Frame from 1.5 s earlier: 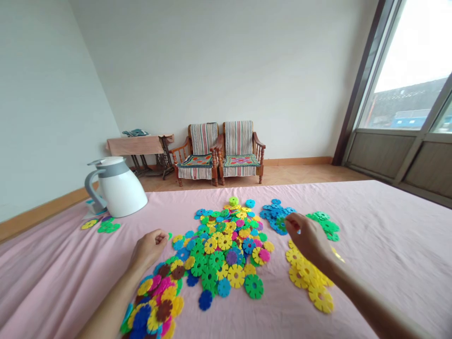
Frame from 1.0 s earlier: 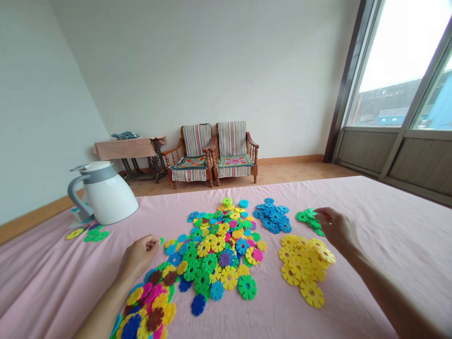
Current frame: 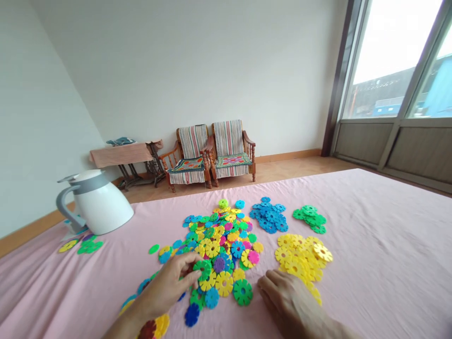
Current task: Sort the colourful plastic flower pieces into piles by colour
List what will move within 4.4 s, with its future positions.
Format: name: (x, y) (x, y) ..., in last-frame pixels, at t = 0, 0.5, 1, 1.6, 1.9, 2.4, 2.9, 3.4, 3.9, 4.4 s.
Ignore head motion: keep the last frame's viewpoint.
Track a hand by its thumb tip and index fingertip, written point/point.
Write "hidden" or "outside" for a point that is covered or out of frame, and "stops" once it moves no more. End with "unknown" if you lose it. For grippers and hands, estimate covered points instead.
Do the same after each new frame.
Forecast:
green plastic flower piece: (203, 270) (244, 288) (299, 217) hidden hidden hidden hidden hidden hidden hidden
green plastic flower piece: (204, 271) (204, 271) (204, 271) (204, 271) (206, 276) (206, 280) (239, 278) (289, 222) hidden hidden
green plastic flower piece: (242, 292) (242, 292) (242, 292) (242, 292) (242, 292) (242, 292) (242, 292) (242, 292) (242, 281) (245, 277)
left hand: (203, 271)/(205, 269) (248, 285)/(249, 272) (200, 263)/(201, 263) (202, 274)/(208, 267) (201, 282)/(204, 270) (199, 295)/(203, 274) (235, 279)/(227, 279) (240, 302)/(248, 290) (240, 293)/(247, 289) (238, 277)/(244, 281)
right hand: (264, 289)/(267, 303) (257, 289)/(257, 290) (301, 219)/(303, 228) (284, 234)/(284, 241) (285, 236)/(284, 242) (284, 239)/(281, 244) (260, 269)/(255, 271) (291, 224)/(294, 232) (297, 223)/(292, 221) (252, 280)/(249, 283)

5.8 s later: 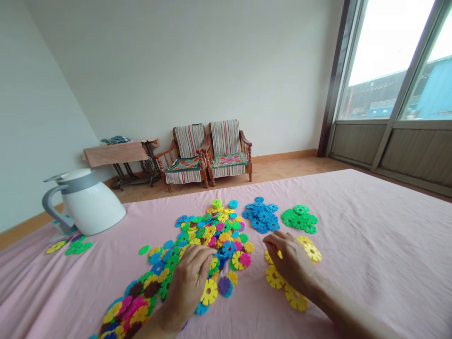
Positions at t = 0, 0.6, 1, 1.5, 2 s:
blue plastic flower piece: (228, 250) (228, 250) (228, 250) (232, 248) (258, 208)
blue plastic flower piece: (218, 254) (252, 210) hidden hidden hidden
left hand: (214, 257)/(220, 254) (248, 206)/(251, 208) (223, 236)/(227, 238) (231, 253)/(237, 255) (255, 211)/(256, 207)
right hand: (269, 243)/(265, 250) (264, 255)/(265, 268) stops

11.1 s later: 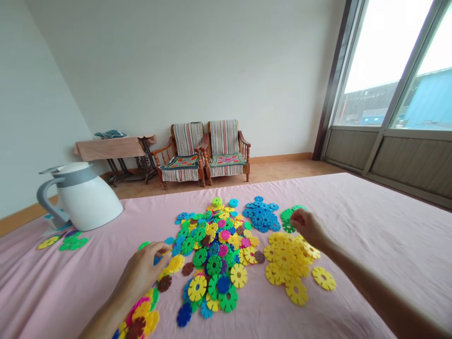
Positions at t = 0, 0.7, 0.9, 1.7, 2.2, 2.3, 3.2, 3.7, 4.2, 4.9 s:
right hand: (292, 221)/(291, 223) (253, 257)/(249, 258) (230, 265)/(226, 246) (247, 250)/(242, 249) (242, 255)/(237, 250) (242, 251)/(237, 249) (269, 242)/(268, 248) (266, 253)/(263, 257) unknown

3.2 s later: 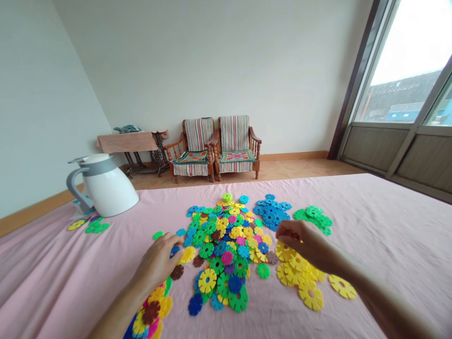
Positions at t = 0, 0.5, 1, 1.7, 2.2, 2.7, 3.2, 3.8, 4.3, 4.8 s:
yellow plastic flower piece: hidden hidden hidden (259, 259) (265, 248) hidden hidden hidden hidden hidden
green plastic flower piece: (241, 268) (241, 268) (241, 268) (241, 268) (241, 268) (241, 268) (241, 266) (272, 223) (305, 204) (305, 204)
left hand: (182, 249)/(184, 248) (182, 248)/(184, 247) (182, 249)/(185, 248) (181, 249)/(185, 247) (182, 249)/(185, 247) (182, 249)/(185, 247) (182, 250)/(185, 248) (181, 250)/(185, 247) (181, 249)/(185, 247) (194, 249)/(198, 247)
right hand: (282, 241)/(281, 247) (278, 251)/(275, 255) unknown

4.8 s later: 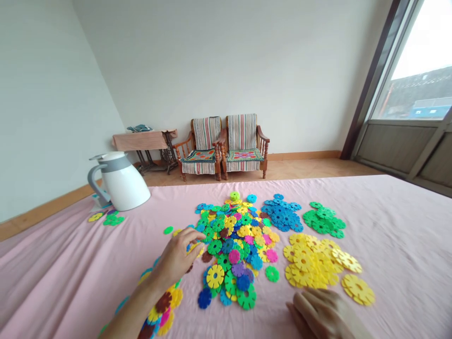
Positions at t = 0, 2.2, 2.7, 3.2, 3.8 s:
left hand: (202, 244)/(206, 243) (247, 218)/(249, 220) (228, 242)/(232, 242) (234, 265)/(239, 252) (227, 245)/(231, 245)
right hand: (290, 305)/(301, 326) (288, 297)/(294, 312) (287, 298)/(293, 315) (278, 304)/(285, 321) (277, 305)/(284, 320)

